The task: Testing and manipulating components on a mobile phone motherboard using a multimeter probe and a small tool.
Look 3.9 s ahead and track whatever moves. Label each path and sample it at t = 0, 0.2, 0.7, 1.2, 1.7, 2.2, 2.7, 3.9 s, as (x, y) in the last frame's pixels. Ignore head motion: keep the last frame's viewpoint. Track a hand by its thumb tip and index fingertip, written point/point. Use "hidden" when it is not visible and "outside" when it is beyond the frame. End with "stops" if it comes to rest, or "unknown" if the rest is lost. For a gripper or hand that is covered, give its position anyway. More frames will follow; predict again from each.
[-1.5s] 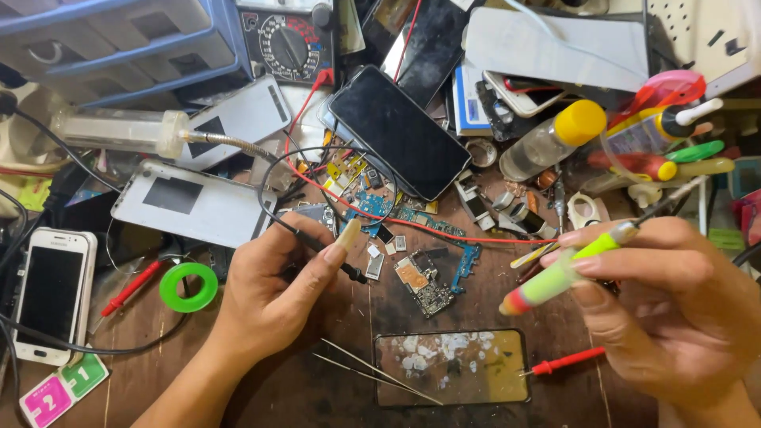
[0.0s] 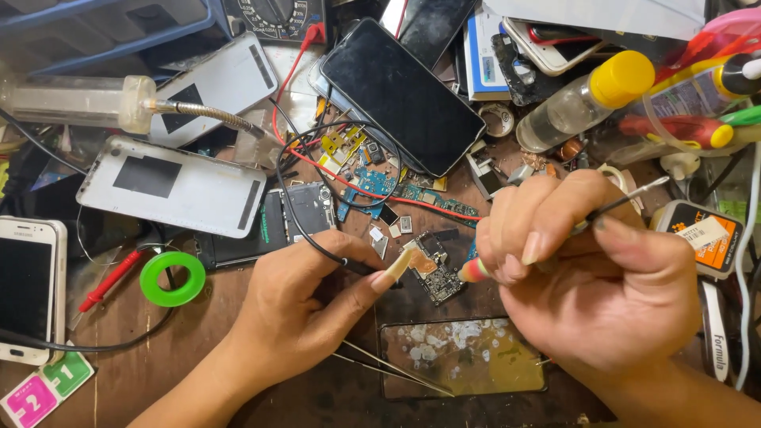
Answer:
black multimeter probe: (363, 269) (365, 274) (375, 284) (379, 284) (369, 271) stops
neon green and red syringe-like tool: (559, 234) (542, 236) (554, 227) (552, 227) (518, 231) (502, 230) (503, 228) (495, 227)
left hand: (385, 278)/(375, 271) (391, 283)/(381, 275) (401, 294)/(395, 284) (406, 291)/(402, 287) (395, 278)/(388, 271) stops
right hand: (609, 238)/(548, 263) (602, 224)/(567, 231) (622, 208)/(593, 226) (616, 213)/(585, 227) (570, 225)/(540, 239) (551, 218)/(529, 235) (555, 212)/(535, 228) (542, 208)/(528, 224)

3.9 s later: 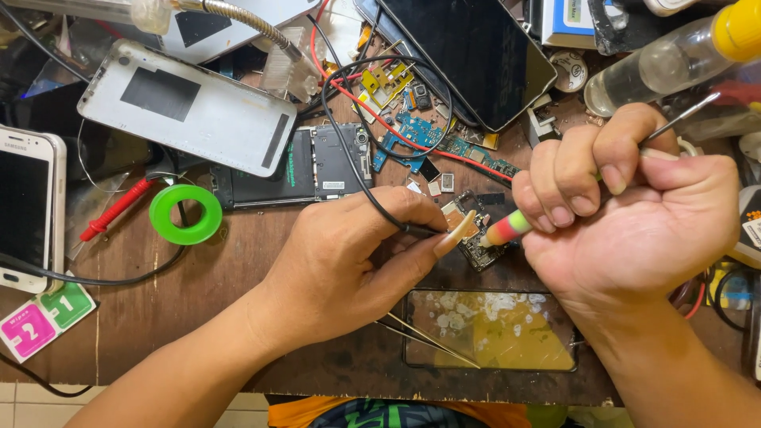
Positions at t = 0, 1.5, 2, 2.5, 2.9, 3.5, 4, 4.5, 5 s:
black multimeter probe: (422, 231) (425, 232) (412, 218) (364, 167) (384, 185) (387, 192) (391, 197) (395, 200) (398, 199)
neon green and red syringe-like tool: (580, 187) (578, 201) (635, 200) (448, 298) (588, 166) (588, 138) (560, 136) (571, 124) (591, 117)
left hand: (449, 241)/(439, 231) (452, 242)/(439, 231) (436, 227)/(430, 221) (376, 167)/(369, 160) (394, 188)/(388, 182) (400, 194)/(399, 185) (406, 200)/(401, 189) stops
right hand: (658, 164)/(621, 186) (622, 215)/(582, 225) (732, 211)/(682, 185) (407, 333)/(394, 329) (558, 166)/(552, 132) (542, 117)/(534, 86) (571, 146)/(495, 133) (539, 122)/(519, 113) (674, 150)/(705, 95)

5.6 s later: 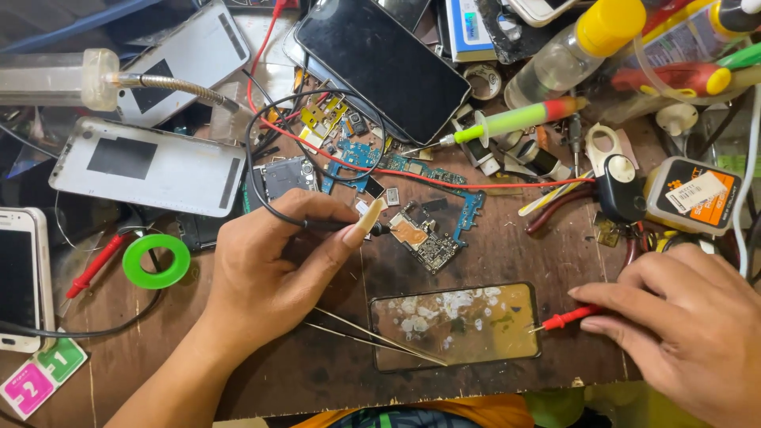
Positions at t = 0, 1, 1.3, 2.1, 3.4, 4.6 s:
black multimeter probe: (340, 227) (354, 243) stops
red multimeter probe: (574, 316) (543, 258) (508, 220) (507, 246) (503, 250) (492, 251)
left hand: (356, 230)/(349, 224) (375, 251)/(368, 238) (386, 259)/(380, 242) (376, 243)/(372, 237) stops
right hand: (580, 316)/(576, 288) (515, 272)/(623, 247) (486, 238)/(512, 223) (469, 248)/(470, 243) (466, 253)/(473, 252) (456, 257)/(464, 253)

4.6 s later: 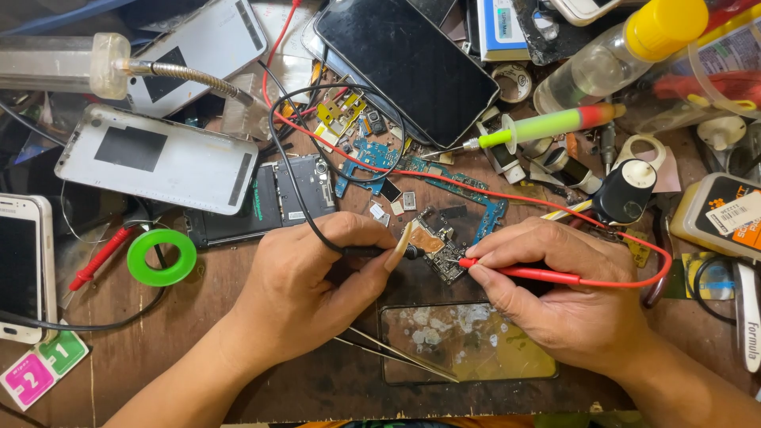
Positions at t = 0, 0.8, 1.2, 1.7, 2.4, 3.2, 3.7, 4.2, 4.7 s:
right hand: (473, 268)/(482, 265) (476, 266)/(484, 265) (475, 270)/(483, 266) (480, 267)/(484, 262) (482, 253)/(487, 242) (472, 257)/(479, 253) stops

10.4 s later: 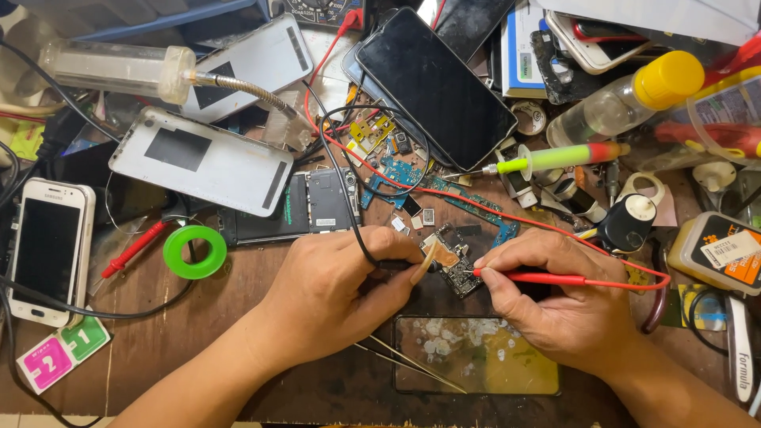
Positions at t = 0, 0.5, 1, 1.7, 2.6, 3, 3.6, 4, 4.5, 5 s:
red multimeter probe: (530, 277) (529, 278) (534, 278) (530, 280) (528, 280) (534, 275) (531, 278) (530, 278) (546, 280) (535, 281)

